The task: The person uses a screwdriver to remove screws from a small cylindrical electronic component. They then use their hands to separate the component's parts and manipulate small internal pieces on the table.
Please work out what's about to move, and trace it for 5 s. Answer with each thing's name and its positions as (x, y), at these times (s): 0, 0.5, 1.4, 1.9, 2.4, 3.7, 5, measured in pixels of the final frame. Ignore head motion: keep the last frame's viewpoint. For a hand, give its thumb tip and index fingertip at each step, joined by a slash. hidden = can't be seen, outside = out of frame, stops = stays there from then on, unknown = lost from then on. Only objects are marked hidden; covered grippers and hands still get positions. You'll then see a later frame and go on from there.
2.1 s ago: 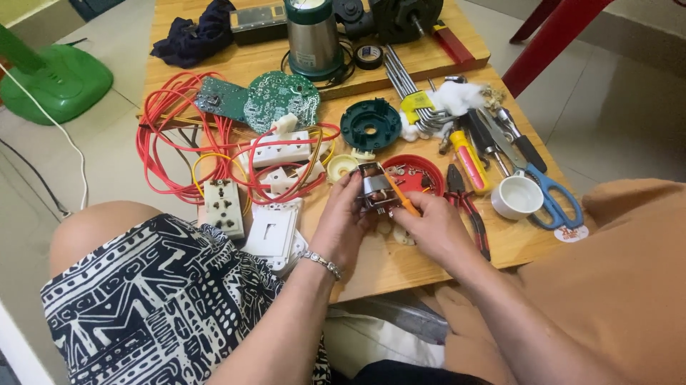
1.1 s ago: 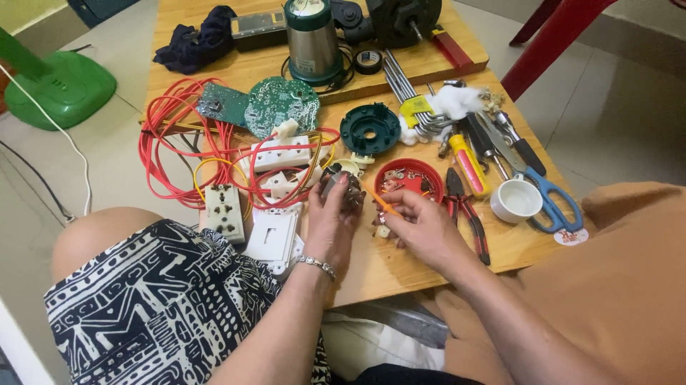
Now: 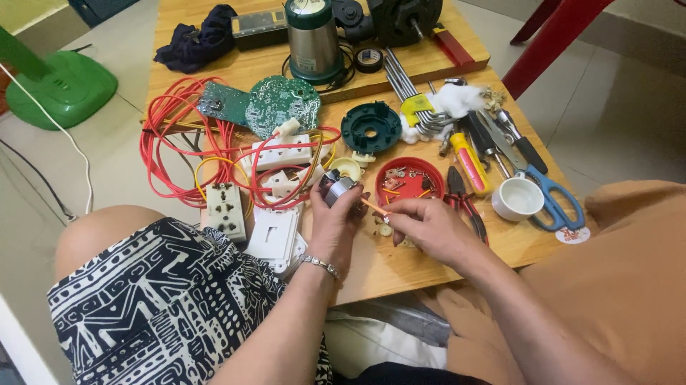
left hand: (364, 186)/(328, 176) (364, 188)/(330, 176) (363, 188)/(330, 176) (329, 172)/(325, 175) (331, 175)/(325, 178) (314, 177)/(320, 178) (339, 171)/(327, 175)
right hand: (395, 223)/(384, 215) (393, 222)/(383, 214) (391, 221)/(382, 216) (393, 217)/(381, 210) (391, 216)/(377, 214) (388, 211)/(379, 221) (380, 210)/(370, 225)

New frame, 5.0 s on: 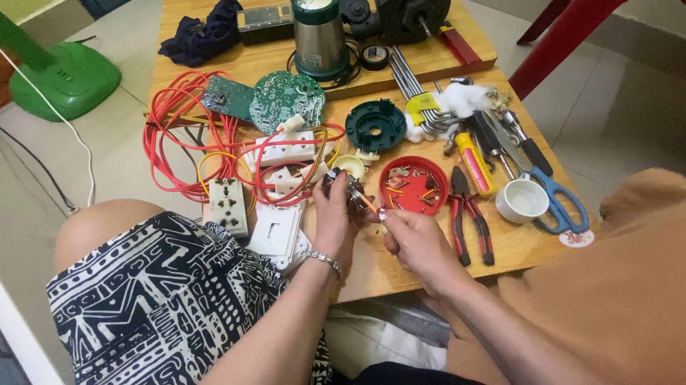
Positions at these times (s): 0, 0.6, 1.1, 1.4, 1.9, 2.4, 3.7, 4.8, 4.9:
right hand: (383, 211)/(373, 226) (384, 223)/(375, 213) (392, 217)/(380, 210) (382, 225)/(380, 201) (384, 223)/(380, 201) (383, 222)/(380, 202) (391, 215)/(380, 203) (385, 222)/(383, 201) (386, 225)/(383, 204)

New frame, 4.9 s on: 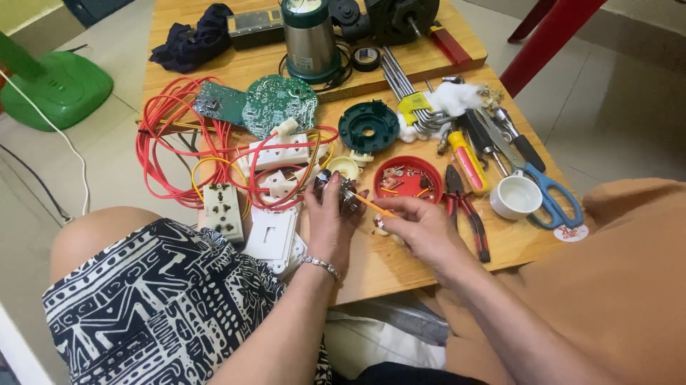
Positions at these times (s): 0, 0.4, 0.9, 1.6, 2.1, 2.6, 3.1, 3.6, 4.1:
left hand: (333, 173)/(319, 178) (343, 174)/(320, 176) (345, 175)/(322, 176) (347, 178)/(326, 177) (347, 177)/(327, 177) (348, 175)/(327, 175) (348, 175)/(326, 175) (324, 171)/(325, 172) (322, 174)/(327, 175)
right hand: (381, 226)/(378, 204) (387, 225)/(383, 202) (389, 212)/(383, 207) (389, 226)/(387, 209) (390, 224)/(388, 205) (390, 224)/(386, 206) (389, 222)/(386, 204) stops

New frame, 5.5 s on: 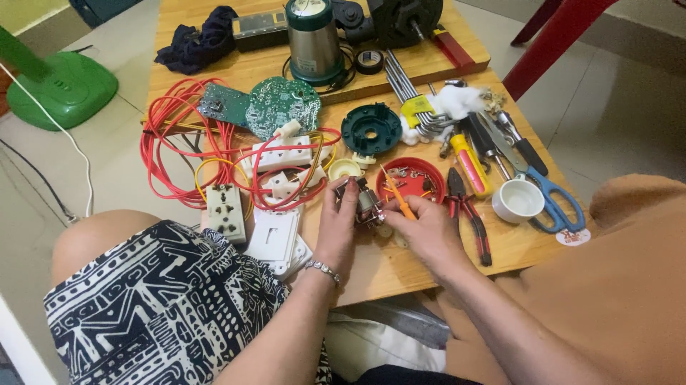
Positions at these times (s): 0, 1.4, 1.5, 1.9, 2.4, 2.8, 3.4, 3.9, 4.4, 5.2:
small cylindrical metal motor: (363, 202) (375, 207) (379, 210) (383, 220) (383, 212) (386, 214) (390, 213) (386, 216) stops
thin orange screwdriver: (400, 199) (419, 181) (409, 176) (408, 187) (413, 187) (409, 188) (415, 188) (411, 190) stops
left hand: (355, 183)/(354, 180) (379, 190)/(372, 183) (383, 190)/(382, 184) (374, 195)/(369, 199) (386, 201)/(375, 189) (387, 204)/(378, 191) (384, 196)/(381, 194) (375, 195)/(382, 200) (377, 195)/(387, 184) (370, 202)/(387, 196)
right hand: (380, 218)/(382, 213) (404, 187)/(400, 203) (405, 181)/(394, 196) (389, 198)/(397, 214) (399, 197)/(403, 215) (395, 198)/(394, 199) (410, 200)/(404, 211) (403, 202)/(401, 216) stops

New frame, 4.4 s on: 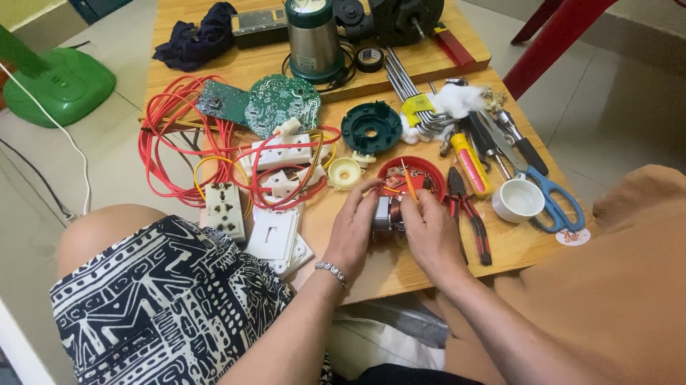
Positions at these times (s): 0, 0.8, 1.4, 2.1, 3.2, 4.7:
small cylindrical metal motor: (386, 213) (385, 216) (384, 218) (383, 216) (385, 214) (344, 197)
left hand: (379, 192)/(388, 181) (372, 199)/(388, 192) (399, 206)/(391, 191) (398, 201)/(392, 191) (395, 198)/(390, 190) (322, 174)/(339, 188)
right hand: (404, 201)/(399, 211) (407, 202)/(402, 209) (404, 202)/(403, 210) (405, 201)/(405, 208) (408, 195)/(403, 206) (379, 214)/(397, 181)

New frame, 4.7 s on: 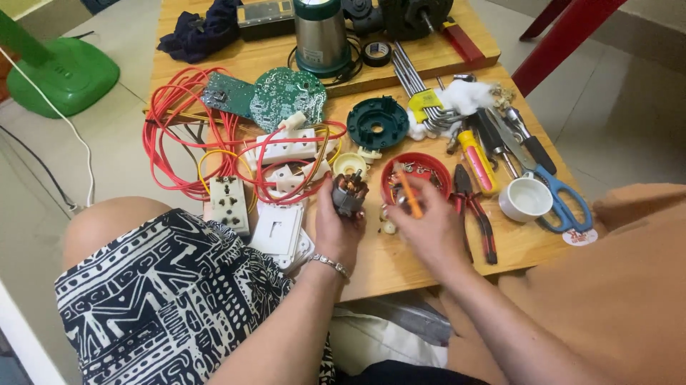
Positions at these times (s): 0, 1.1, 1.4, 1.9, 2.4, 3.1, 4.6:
small cylindrical metal motor: (348, 196) (335, 198) (343, 200) (349, 203) (354, 202) (362, 202) (366, 199)
thin orange screwdriver: (408, 192) (389, 208) (391, 211) (397, 211) (398, 209) (400, 194) (412, 183)
left hand: (326, 172)/(343, 186) (309, 178)/(333, 185) (322, 175)/(346, 185) (328, 186)/(341, 191) (334, 187)/(345, 191) (338, 184)/(361, 178) (377, 186)/(363, 181)
right hand: (383, 213)/(402, 180) (383, 226)/(385, 190) (377, 230)/(383, 193) (382, 229)/(390, 195) (384, 226)/(391, 195) (392, 208)/(385, 206) (406, 193)/(401, 194)

